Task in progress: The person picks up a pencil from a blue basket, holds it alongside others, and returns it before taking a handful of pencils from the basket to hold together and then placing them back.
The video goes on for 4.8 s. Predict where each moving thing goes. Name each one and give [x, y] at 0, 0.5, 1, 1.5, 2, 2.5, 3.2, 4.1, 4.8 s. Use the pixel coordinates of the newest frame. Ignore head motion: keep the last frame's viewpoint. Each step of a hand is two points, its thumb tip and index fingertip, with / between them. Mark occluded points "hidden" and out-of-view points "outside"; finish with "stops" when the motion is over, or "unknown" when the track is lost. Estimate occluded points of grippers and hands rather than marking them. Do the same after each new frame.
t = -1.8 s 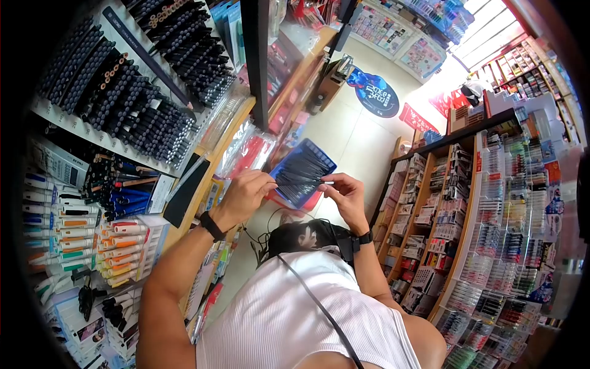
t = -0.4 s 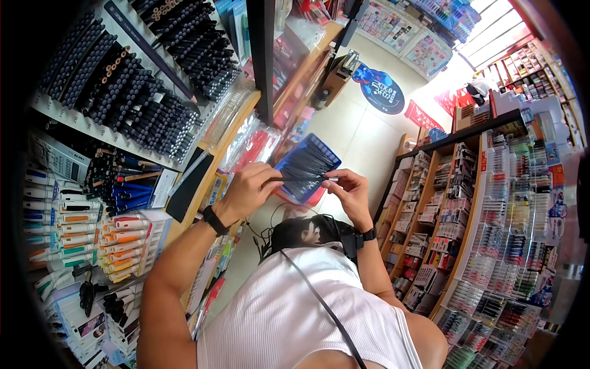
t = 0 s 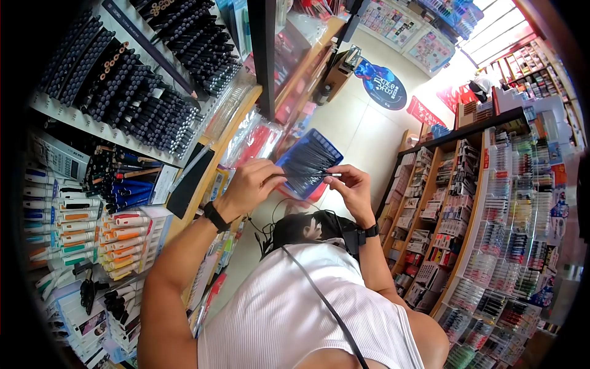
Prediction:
dark pencil: [307, 175] [307, 175] [307, 175] [307, 171] [309, 177] [308, 178] [307, 176] [307, 175] [306, 158]
left hand: [281, 177]/[279, 172] [282, 176]/[279, 172] [280, 176]/[278, 172] [281, 178]/[282, 171] [282, 178]/[282, 172] [281, 177]/[283, 170] [280, 175]/[281, 170] [279, 174]/[281, 167] [269, 158]/[267, 152]
right hand: [327, 178]/[327, 171] [327, 177]/[327, 170] [326, 178]/[327, 171] [327, 181]/[328, 173] [326, 181]/[328, 173] [326, 180]/[326, 172] [323, 182]/[326, 172] [329, 180]/[332, 170] [347, 163]/[344, 159]

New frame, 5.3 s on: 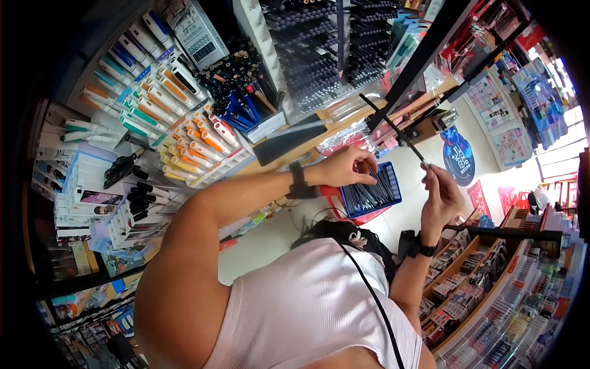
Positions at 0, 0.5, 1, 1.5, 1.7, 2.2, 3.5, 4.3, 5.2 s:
dark pencil: [395, 128] [355, 130] [357, 118] [364, 109] [356, 111] [334, 97] hidden hidden hidden
left hand: [374, 182]/[374, 172] [372, 189]/[372, 179] [371, 189]/[371, 180] [359, 197]/[364, 188] [360, 194]/[366, 188] [360, 195]/[360, 188] [338, 202]/[343, 193] [326, 192]/[333, 189] [330, 193]/[335, 190]
right hand: [429, 171]/[430, 164] [400, 160]/[398, 155] [394, 146]/[392, 138] [396, 136]/[396, 127] [383, 137]/[382, 127] [343, 109]/[344, 105] [377, 181]/[377, 179] [358, 209]/[358, 208] [356, 203]/[358, 204]

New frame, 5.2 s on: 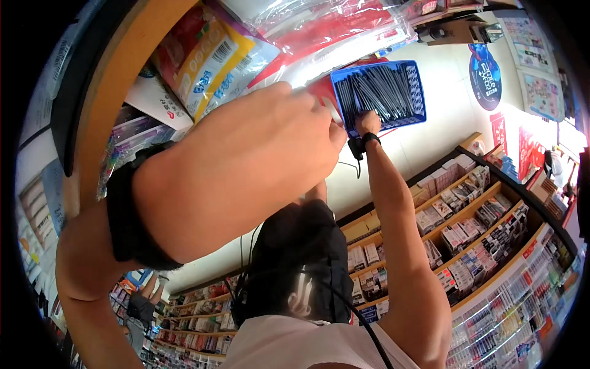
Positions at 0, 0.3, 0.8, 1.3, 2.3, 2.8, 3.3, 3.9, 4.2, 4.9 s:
small bunch of dark pencils: hidden hidden hidden [365, 188] [392, 321] [381, 339] [359, 342] [344, 326] [339, 326] [335, 327]
left hand: [294, 153]/[310, 143] [294, 153]/[309, 141] [301, 155]/[317, 140] [341, 204]/[391, 155] [370, 317]/[342, 298] [368, 345]/[362, 327] [344, 347]/[343, 332] [323, 321]/[331, 306] [319, 324]/[326, 310] [313, 322]/[321, 308]
right hand: [359, 113]/[361, 114] [358, 112]/[361, 114] [363, 115]/[365, 119] [388, 204]/[389, 198] [415, 337]/[426, 322] [399, 346]/[397, 326] [382, 351]/[382, 332] [363, 340]/[363, 323] [364, 340]/[364, 323] [354, 342]/[354, 326]

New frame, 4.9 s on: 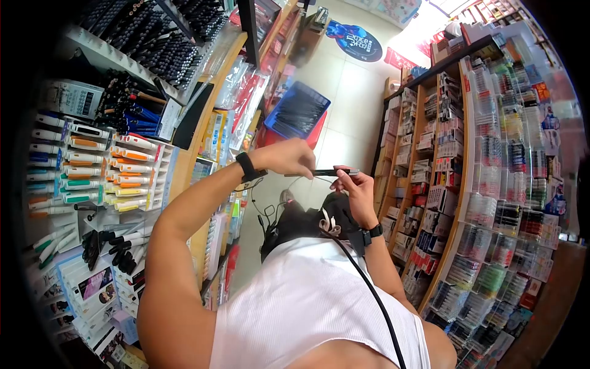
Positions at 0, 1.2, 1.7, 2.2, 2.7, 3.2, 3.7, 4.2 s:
small bunch of dark pencils: [324, 173] [314, 155] [315, 157] [315, 157] [313, 156] [311, 152] [312, 146] [313, 124]
left hand: [309, 175]/[308, 169] [300, 158]/[301, 154] [303, 159]/[303, 156] [302, 161]/[300, 156] [301, 159]/[301, 155] [300, 157]/[297, 153] [300, 152]/[295, 146] [306, 133]/[299, 129]
right hand: [339, 170]/[333, 167] [326, 149]/[322, 151] [330, 150]/[324, 151] [329, 151]/[324, 151] [327, 149]/[322, 150] [324, 145]/[320, 147] [323, 139]/[320, 145] [326, 112]/[321, 115]

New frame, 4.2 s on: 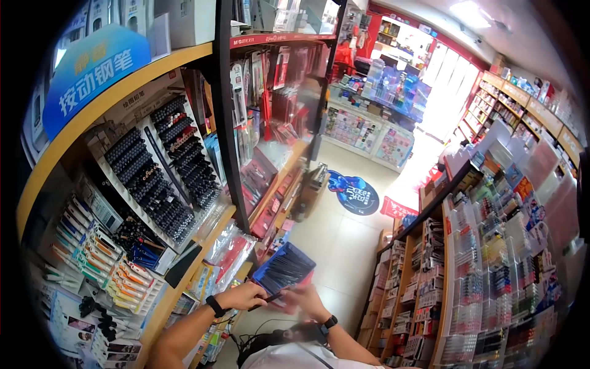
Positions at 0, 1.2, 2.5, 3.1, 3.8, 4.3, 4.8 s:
small bunch of dark pencils: [274, 297] [257, 294] [270, 293] [270, 293] [269, 303] [251, 257] [237, 199]
left hand: [267, 303]/[263, 298] [252, 307]/[251, 305] [261, 307]/[262, 307] [262, 308]/[262, 307] [258, 312]/[255, 310] [233, 307]/[227, 300] [241, 316]/[238, 310]
right hand: [284, 289]/[282, 290] [269, 278]/[264, 274] [278, 282]/[278, 284] [275, 286]/[275, 288] [280, 287]/[280, 289] [278, 255]/[276, 257] [260, 203]/[256, 204]

